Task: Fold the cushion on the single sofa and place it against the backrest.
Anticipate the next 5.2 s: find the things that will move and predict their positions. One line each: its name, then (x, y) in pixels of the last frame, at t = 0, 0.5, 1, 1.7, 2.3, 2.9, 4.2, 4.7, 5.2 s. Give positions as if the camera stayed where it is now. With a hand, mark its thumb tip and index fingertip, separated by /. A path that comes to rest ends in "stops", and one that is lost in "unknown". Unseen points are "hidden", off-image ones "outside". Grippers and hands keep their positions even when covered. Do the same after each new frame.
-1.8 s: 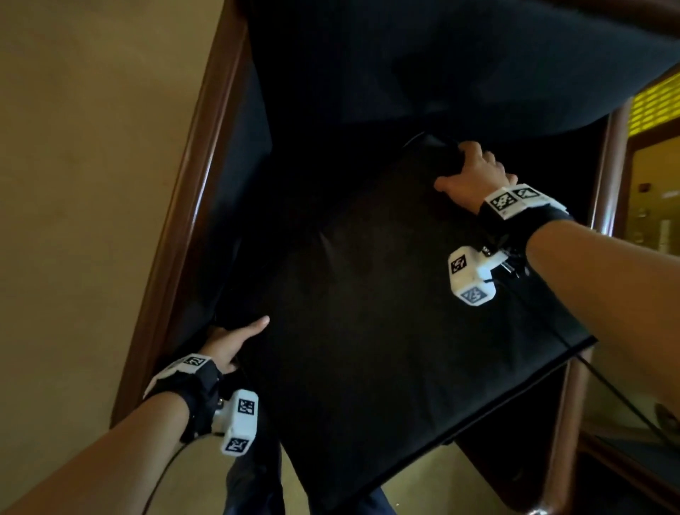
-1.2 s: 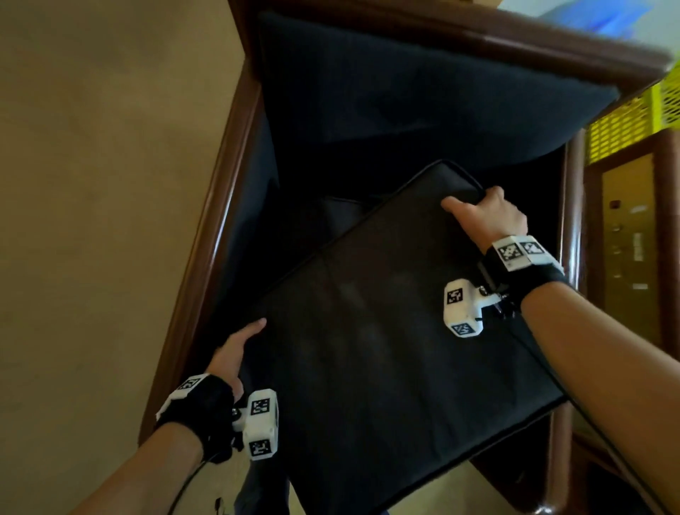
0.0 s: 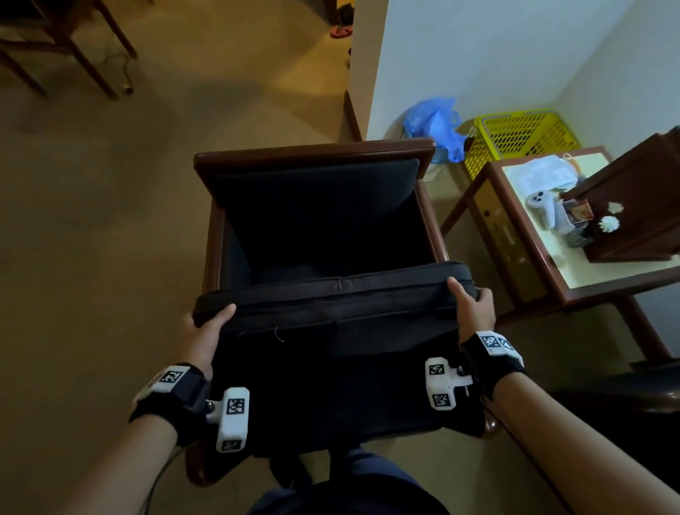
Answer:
dark grey zippered cushion: (338, 334) (333, 317) (308, 342) (240, 345) (303, 306) (287, 291) (396, 321) (374, 305) (334, 337)
left hand: (231, 303)/(207, 309) (223, 310)/(191, 313) (226, 330)/(203, 318) (229, 341)/(222, 255) (290, 289)/(294, 239) (282, 302)/(263, 227) (349, 317)/(352, 260) (355, 294)/(359, 223) (371, 337)/(373, 281)
right hand: (452, 276)/(461, 294) (300, 303)/(318, 254) (268, 342)/(271, 301) (345, 317)/(365, 259) (375, 309)/(402, 235) (334, 295)/(337, 231) (408, 310)/(423, 239) (468, 296)/(500, 201) (427, 293)/(455, 279)

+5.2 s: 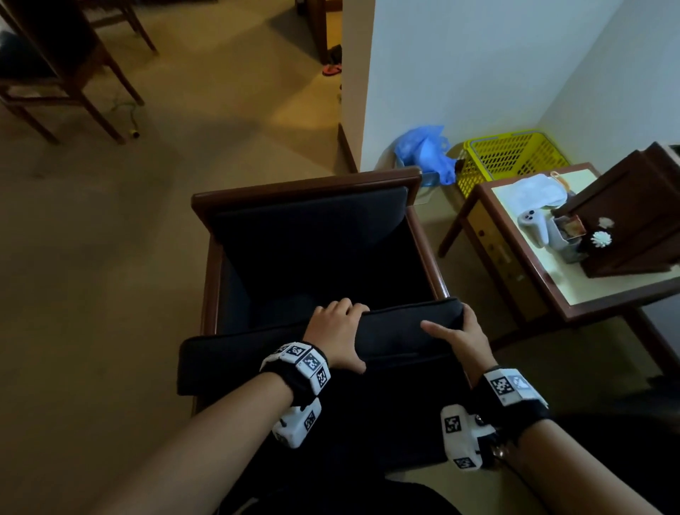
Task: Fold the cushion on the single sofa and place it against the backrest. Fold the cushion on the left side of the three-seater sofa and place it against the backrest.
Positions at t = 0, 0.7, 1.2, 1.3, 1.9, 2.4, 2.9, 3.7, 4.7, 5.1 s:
dark grey zippered cushion: (324, 372) (317, 404) (314, 371) (311, 346) (315, 284) (296, 233) (296, 233) hidden hidden hidden
left hand: (366, 368)/(366, 310) (211, 349)/(204, 365) (205, 327)/(193, 331) (199, 304)/(188, 306) (228, 271)/(211, 272) (236, 281)/(229, 270) unknown
right hand: (418, 321)/(447, 304) (433, 315)/(449, 335) (449, 298)/(459, 310) (447, 271)/(459, 281) (407, 238)/(427, 247) (388, 243)/(394, 239) unknown

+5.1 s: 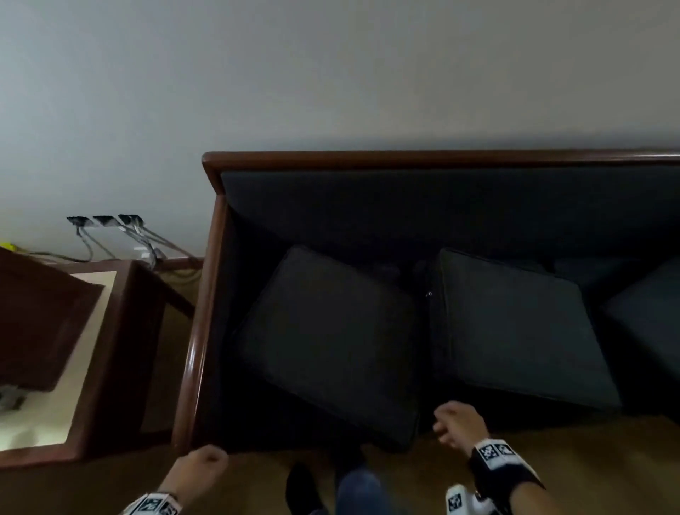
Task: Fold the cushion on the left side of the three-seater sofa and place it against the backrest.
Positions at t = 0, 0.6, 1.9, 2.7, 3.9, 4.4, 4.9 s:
dark grey zippered cushion: (331, 342) (334, 331) (319, 338) (306, 254) (348, 262) (348, 267) (336, 274)

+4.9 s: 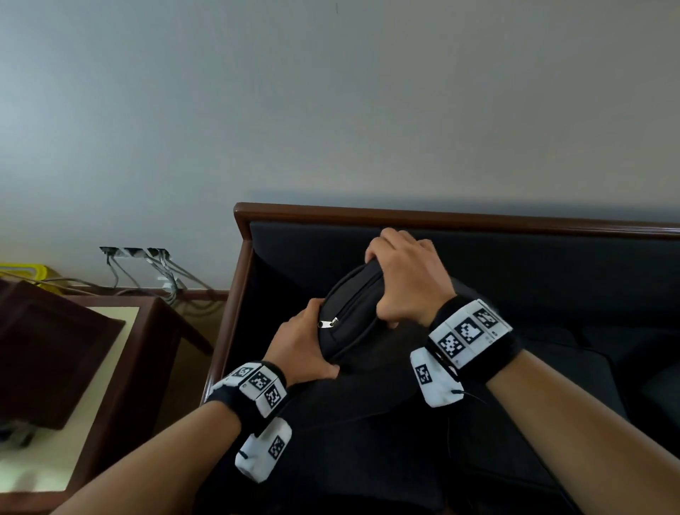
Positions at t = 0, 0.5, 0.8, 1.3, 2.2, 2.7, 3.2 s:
dark grey zippered cushion: (361, 350) (354, 330) (340, 339) (362, 326) (428, 369) (366, 341) (334, 368)
left hand: (344, 370)/(332, 306) (373, 333)/(400, 285) (374, 349)/(386, 293) (311, 330)/(283, 251) (393, 375)/(405, 322) (342, 348)/(348, 303) (335, 375)/(332, 332)
right hand: (383, 307)/(373, 268) (449, 352)/(459, 305) (381, 358)/(393, 295) (434, 357)/(435, 299) (576, 448)/(608, 373) (533, 379)/(544, 309) (466, 338)/(472, 331)

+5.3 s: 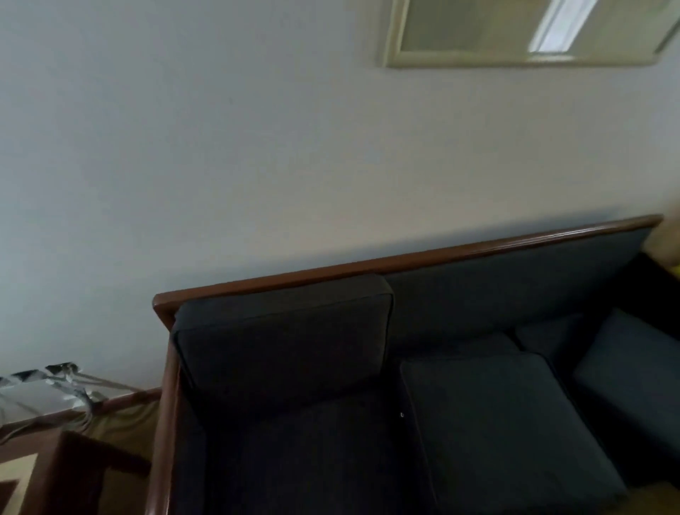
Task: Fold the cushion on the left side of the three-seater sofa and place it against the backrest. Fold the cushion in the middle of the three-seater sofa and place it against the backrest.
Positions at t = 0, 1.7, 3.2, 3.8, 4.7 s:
dark grey zippered cushion: (505, 430) (505, 430) (504, 423) (558, 380) (589, 392)

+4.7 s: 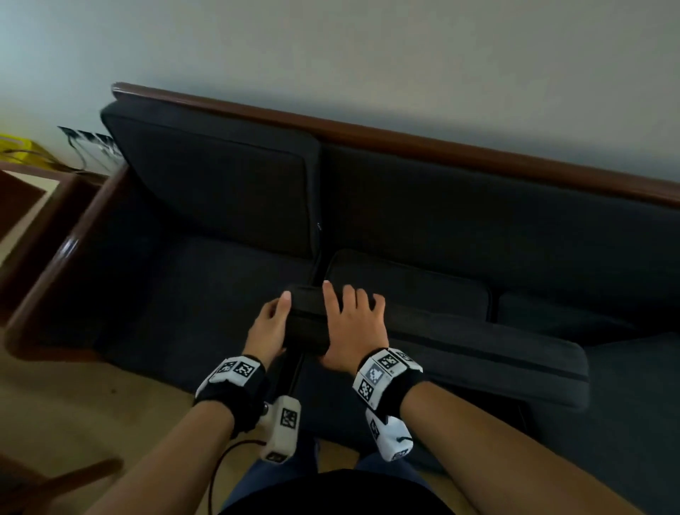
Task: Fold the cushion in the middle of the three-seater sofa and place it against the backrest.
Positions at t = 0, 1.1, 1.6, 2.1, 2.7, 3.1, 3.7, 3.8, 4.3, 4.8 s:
dark grey zippered cushion: (436, 356) (298, 290) (377, 315) (479, 357) (536, 399) (525, 387) (562, 420) (554, 410) (536, 426) (486, 300)
left hand: (287, 286)/(287, 298) (277, 310)/(300, 204) (377, 331)/(396, 250) (478, 324)/(472, 274) (608, 314)/(600, 285) (397, 292)/(379, 279) (442, 271)/(402, 286) (439, 272)/(414, 288) (392, 302)/(382, 310) (342, 225)/(333, 233)
right hand: (317, 356)/(330, 282) (418, 361)/(458, 267) (460, 376)/(511, 297) (559, 326)/(536, 317) (641, 324)/(588, 309) outside outside outside outside (643, 304)/(621, 302)

